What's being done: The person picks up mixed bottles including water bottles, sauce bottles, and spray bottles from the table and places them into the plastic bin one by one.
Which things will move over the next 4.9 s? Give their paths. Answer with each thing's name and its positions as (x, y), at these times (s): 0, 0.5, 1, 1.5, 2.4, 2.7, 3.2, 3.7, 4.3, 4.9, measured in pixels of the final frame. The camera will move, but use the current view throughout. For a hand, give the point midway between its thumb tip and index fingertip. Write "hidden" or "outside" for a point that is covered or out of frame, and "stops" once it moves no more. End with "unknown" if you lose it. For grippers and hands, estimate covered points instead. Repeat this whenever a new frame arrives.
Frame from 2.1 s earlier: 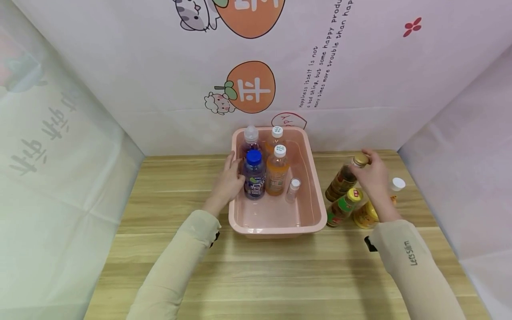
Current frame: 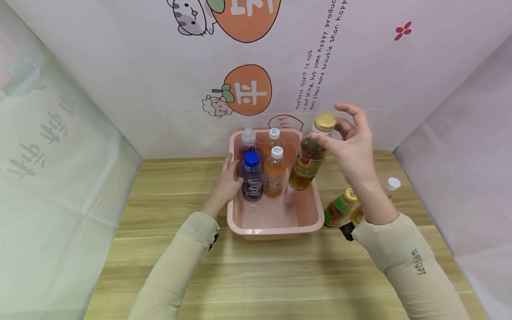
brown tea bottle with gold cap: (310, 156) (276, 175) (259, 186) (254, 192) (251, 197) stops
right hand: (329, 121) (284, 143) (263, 158) (257, 168) (252, 174) (252, 175) (258, 171) (278, 163) (310, 159) (337, 168)

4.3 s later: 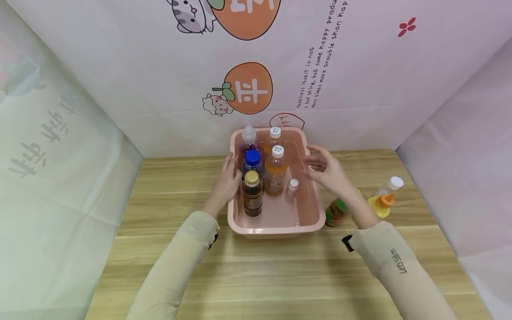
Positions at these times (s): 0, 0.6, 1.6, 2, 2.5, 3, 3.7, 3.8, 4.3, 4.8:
green-label bottle with yellow cap: (336, 212) (336, 212) (336, 212) (339, 206) (339, 206) (339, 202) (344, 183) (344, 180) (340, 169) (323, 163)
right hand: (311, 159) (339, 167) (351, 187) (352, 189) (355, 186) (356, 180) (371, 153) (373, 149) (377, 133) (357, 125)

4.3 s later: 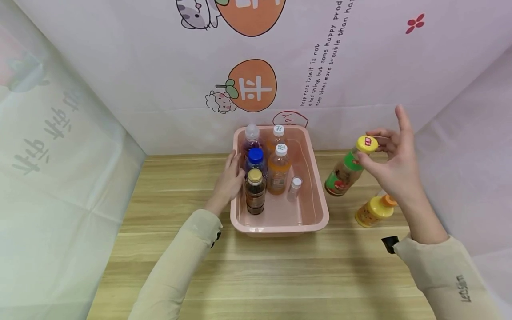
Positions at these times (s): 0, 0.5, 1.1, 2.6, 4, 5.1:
green-label bottle with yellow cap: (348, 169) (329, 163) (294, 175) (274, 191) stops
right hand: (383, 132) (363, 124) (307, 139) (277, 167) (298, 169) (385, 176)

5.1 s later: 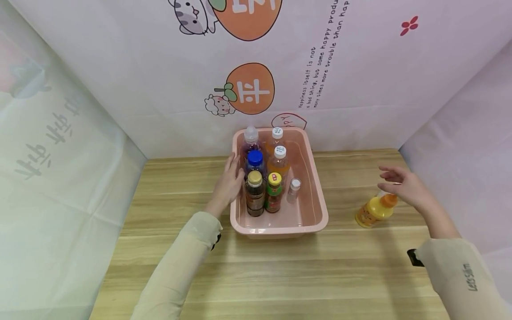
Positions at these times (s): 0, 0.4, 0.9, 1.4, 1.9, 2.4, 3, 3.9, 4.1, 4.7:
yellow squeeze bottle with orange nozzle: (376, 211) (376, 211) (376, 211) (374, 210) (374, 210) (370, 202) (371, 177) (337, 168) (325, 171) (298, 191)
right hand: (383, 176) (385, 185) (384, 193) (386, 195) (386, 192) (387, 182) (396, 156) (362, 141) (348, 144) (308, 167)

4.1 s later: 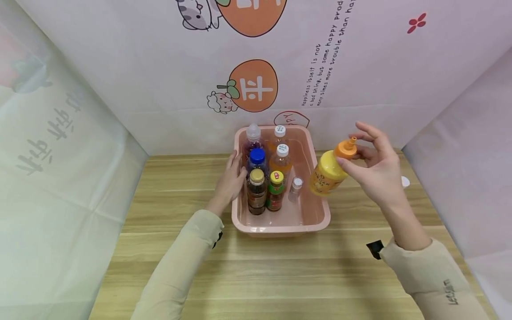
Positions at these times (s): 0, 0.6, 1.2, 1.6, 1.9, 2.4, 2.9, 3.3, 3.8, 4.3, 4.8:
yellow squeeze bottle with orange nozzle: (330, 171) (301, 190) (294, 203) stops
right hand: (352, 143) (311, 166) (301, 185) (299, 184) (299, 183) (300, 183) (300, 181) (304, 171) (358, 143) (400, 154) (413, 172)

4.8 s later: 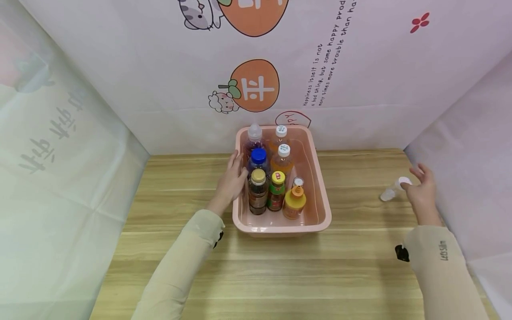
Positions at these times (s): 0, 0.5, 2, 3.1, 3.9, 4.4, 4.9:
small clear bottle with wide white cap: (395, 189) (396, 189) (396, 184) (360, 157) (314, 169) (292, 182) (282, 196)
right hand: (416, 173) (415, 177) (416, 171) (375, 137) (322, 147) (293, 163) (281, 185)

